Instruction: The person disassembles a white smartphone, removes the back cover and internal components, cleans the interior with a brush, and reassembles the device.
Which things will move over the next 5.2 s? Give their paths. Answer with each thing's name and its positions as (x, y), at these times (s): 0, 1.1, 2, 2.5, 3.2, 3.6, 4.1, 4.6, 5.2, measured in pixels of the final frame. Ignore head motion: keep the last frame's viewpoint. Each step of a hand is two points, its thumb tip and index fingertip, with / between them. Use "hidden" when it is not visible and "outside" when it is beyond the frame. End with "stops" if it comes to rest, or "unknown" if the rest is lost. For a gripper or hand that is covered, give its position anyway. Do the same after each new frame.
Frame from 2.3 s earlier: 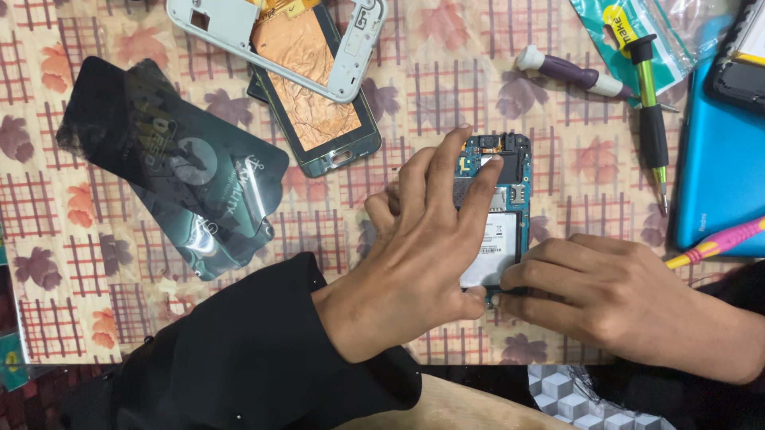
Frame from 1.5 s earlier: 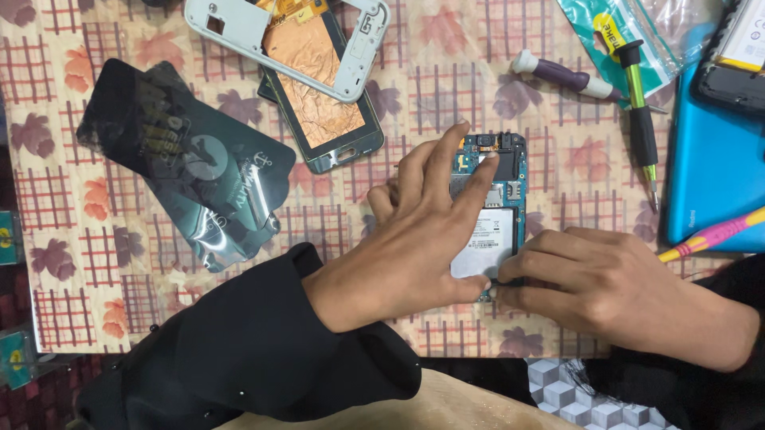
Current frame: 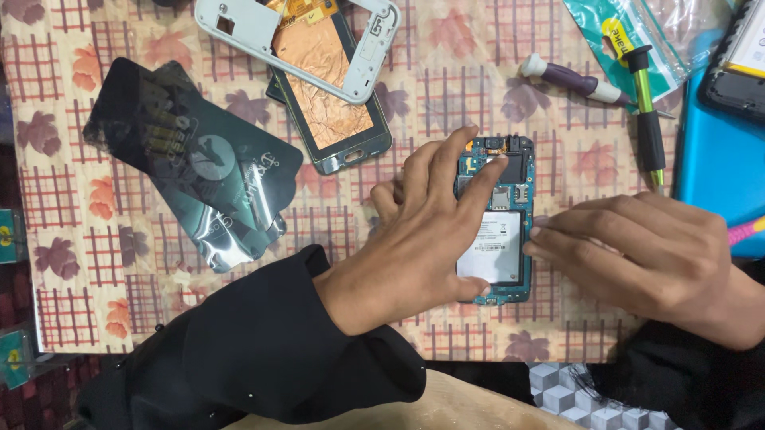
smartphone body with blue circuit board: (497, 220) (501, 220) (504, 220) (504, 218) (512, 217) (512, 217) (512, 217) (502, 189) (499, 210)
white phone housing frame: (298, 36) (298, 36) (298, 36) (298, 36) (323, 40) (329, 41) (319, 45) (292, 35) (292, 35)
pink and yellow toothbrush: (739, 233) (739, 233) (739, 233) (739, 233) (652, 273) (653, 215) (712, 210) (717, 140) (631, 148)
left hand: (477, 296)/(497, 166) (482, 305)/(498, 163) (493, 291)/(499, 164) (484, 296)/(507, 162) (326, 108)/outside (343, 97)/outside (362, 114)/outside (517, 325)/(536, 229) (535, 341)/(522, 248)
right hand: (541, 251)/(548, 239) (536, 295)/(521, 276) (556, 243)/(556, 221) (554, 242)/(553, 216) (655, 277)/(609, 247) (646, 218)/(610, 186) (667, 217)/(640, 173) (685, 146)/(672, 82) (639, 177)/(619, 133)

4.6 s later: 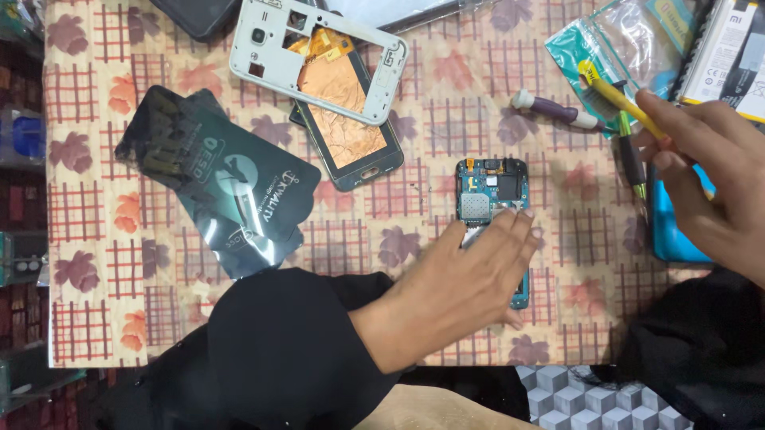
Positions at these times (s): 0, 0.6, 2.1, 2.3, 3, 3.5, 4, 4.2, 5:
smartphone body with blue circuit board: (493, 203) (491, 221) (494, 213) (494, 223) (492, 234) (492, 234) (495, 251) stops
pink and yellow toothbrush: (667, 141) (602, 150) (614, 182) (635, 189) (639, 227) (643, 224) (620, 262) (610, 270) (597, 300)
left hand: (514, 322)/(526, 231) (531, 336)/(514, 249) (531, 360)/(530, 241) (532, 359)/(535, 237) (441, 188)/(498, 135) (484, 204)/(495, 151) (495, 319)/(514, 221) (486, 325)/(514, 221) (481, 305)/(513, 219)
right hand: (647, 157)/(632, 104) (612, 186)/(592, 147) (638, 205)/(612, 191) (663, 212)/(636, 197) (670, 238)/(639, 218) (679, 237)/(651, 216) (653, 289)/(622, 276) (642, 285)/(613, 276) (634, 300)/(604, 295)

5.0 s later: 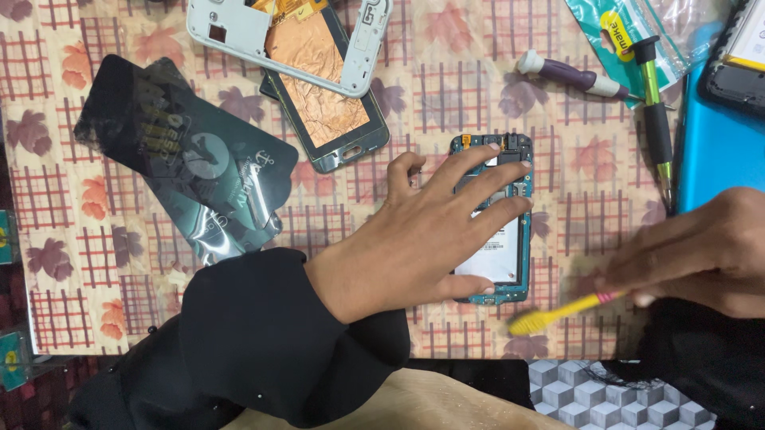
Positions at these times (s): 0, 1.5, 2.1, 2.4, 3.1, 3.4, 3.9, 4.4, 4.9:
smartphone body with blue circuit board: (497, 241) (493, 220) (493, 220) (493, 220) (490, 222) (485, 223) (491, 223) stops
white phone housing frame: (288, 32) (327, 12) (547, 205) (512, 202) (498, 211) (492, 214) (498, 213) stops
pink and yellow toothbrush: (610, 295) (730, 41) (732, 41) (723, 39) (723, 39) (726, 42) (726, 48) (659, 65) (684, 103)
green and black screwdriver: (656, 122) (656, 122) (656, 122) (656, 122) (656, 122) (656, 122) (656, 122) (651, 109) (662, 101)
left hand: (483, 297)/(520, 205) (391, 107)/(378, 35) (505, 290)/(511, 265) (487, 310)/(490, 264) (476, 313)/(504, 159) (463, 310)/(484, 153) (469, 311)/(488, 155) (464, 305)/(493, 147) (470, 306)/(493, 148)
right hand: (650, 290)/(618, 284) (727, 66)/(751, 31) (725, 54)/(750, 24) (720, 59)/(749, 31) (715, 67)/(740, 38) (709, 67)/(734, 35) (698, 73)/(744, 15) (634, 119)/(661, 61) (641, 117)/(675, 39)

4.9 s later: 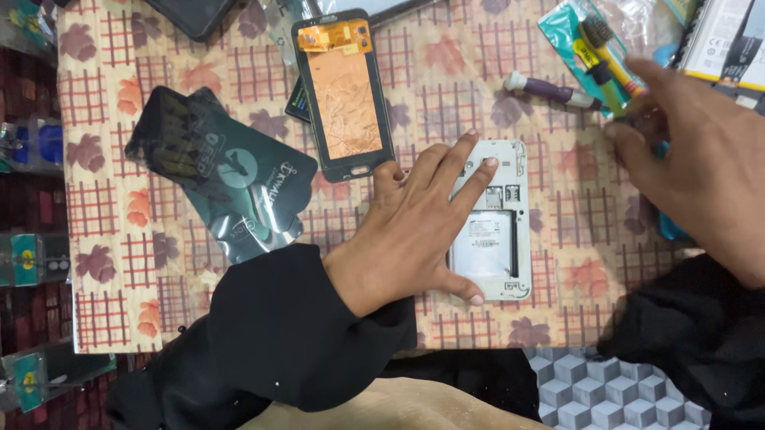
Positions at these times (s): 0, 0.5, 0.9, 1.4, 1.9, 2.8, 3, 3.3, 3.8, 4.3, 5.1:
smartphone body with blue circuit board: (489, 229) (492, 236) (496, 239) (493, 239) (495, 242) (499, 247) (502, 246) (500, 248) (500, 251) (503, 257) (503, 271)
white phone housing frame: (491, 220) (494, 227) (497, 230) (494, 230) (496, 234) (500, 240) (504, 237) (502, 238) (502, 244) (507, 246) (510, 257)
green and black screwdriver: (626, 117) (569, 173) (563, 179) (552, 179) (548, 181) (549, 174) (560, 171) (554, 174) (550, 178) (572, 198) (586, 202)
left hand: (468, 311)/(483, 163) (474, 244)/(472, 135) (476, 242)/(469, 152) (476, 233)/(474, 141) (480, 233)/(476, 148) (483, 237)/(473, 153) (488, 238)/(475, 153) (489, 241)/(478, 157) (486, 244)/(480, 162) (494, 233)/(483, 178) (501, 222)/(490, 223)
right hand: (614, 133)/(635, 66) (516, 208)/(533, 142) (517, 246)/(520, 143) (510, 235)/(521, 147) (505, 237)/(515, 149) (510, 237)/(535, 151) (512, 242)/(548, 157) (512, 242)/(528, 147) (511, 247)/(533, 159) (517, 253)/(546, 164) (539, 229)/(532, 205)

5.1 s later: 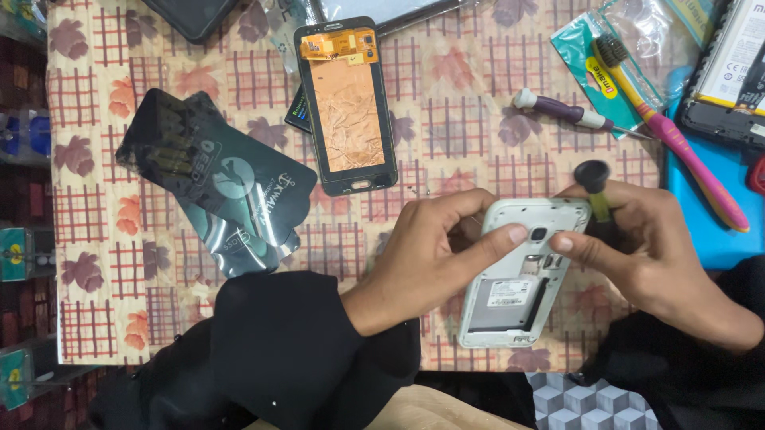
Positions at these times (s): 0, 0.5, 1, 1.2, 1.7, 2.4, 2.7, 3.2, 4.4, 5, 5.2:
smartphone body with blue circuit board: (514, 284) (512, 292) (518, 266) (505, 247) (573, 218) (570, 217) (574, 240) (645, 94) (549, 166) (556, 186) (558, 182)
white phone housing frame: (522, 271) (522, 279) (532, 248) (519, 229) (599, 191) (603, 181) (603, 216) (655, 72) (559, 137) (560, 158) (559, 156)
green and black screwdriver: (601, 215) (602, 217) (633, 201) (612, 220) (666, 211) (631, 249) (634, 261) (667, 192) (627, 217) (638, 218) (638, 219)
copper-backed phone display panel: (347, 106) (347, 106) (347, 106) (347, 106) (347, 106) (347, 106) (347, 106) (358, 110) (471, 147) (482, 205) (482, 184)
left hand: (517, 238)/(505, 238) (520, 241)/(503, 247) (515, 246)/(513, 238) (495, 222)/(495, 214) (528, 286)/(518, 246) (525, 270)/(523, 244) (525, 279)/(522, 259) (352, 88)/(285, 100) (469, 142)/(462, 97) (480, 167)/(490, 142) (474, 167)/(482, 151)
right hand: (553, 242)/(546, 216) (567, 228)/(551, 224) (588, 204)/(575, 197) (557, 247)/(560, 238) (596, 219)/(592, 208) (560, 269)/(576, 264) (559, 277)/(568, 250) (620, 193)/(609, 156) (576, 221)/(583, 226) (579, 227)/(568, 199) (582, 226)/(572, 203)

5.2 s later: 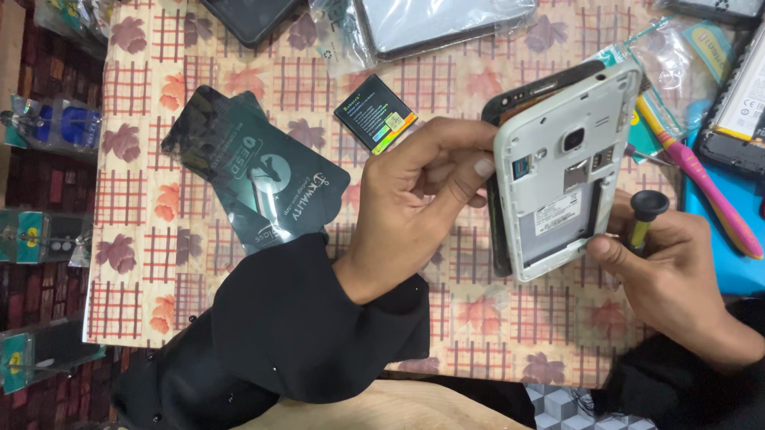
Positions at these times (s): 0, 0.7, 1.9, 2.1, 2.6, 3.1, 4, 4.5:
smartphone body with blue circuit board: (562, 198) (556, 206) (549, 223) (546, 218) (551, 209) (539, 217) (548, 257) (548, 286)
white phone housing frame: (564, 174) (562, 180) (557, 197) (553, 192) (562, 183) (546, 193) (559, 240) (563, 269)
green and black screwdriver: (637, 236) (625, 238) (625, 264) (626, 263) (626, 252) (618, 251) (633, 235) (661, 243)
copper-backed phone display panel: (496, 185) (500, 206) (487, 214) (485, 220) (489, 228) (477, 231) hidden hidden
left hand: (489, 168)/(497, 154) (486, 173)/(502, 154) (491, 176)/(492, 167) (489, 173)/(491, 148) (480, 165)/(493, 146) (477, 171)/(485, 145) (522, 256)/(514, 226) (526, 288)/(514, 268)
right hand: (584, 241)/(574, 219) (579, 249)/(579, 220) (581, 260)/(585, 230) (583, 257)/(595, 219) (580, 253)/(595, 225) (574, 266)/(579, 256) (622, 247)/(611, 236) (629, 244)/(628, 232)

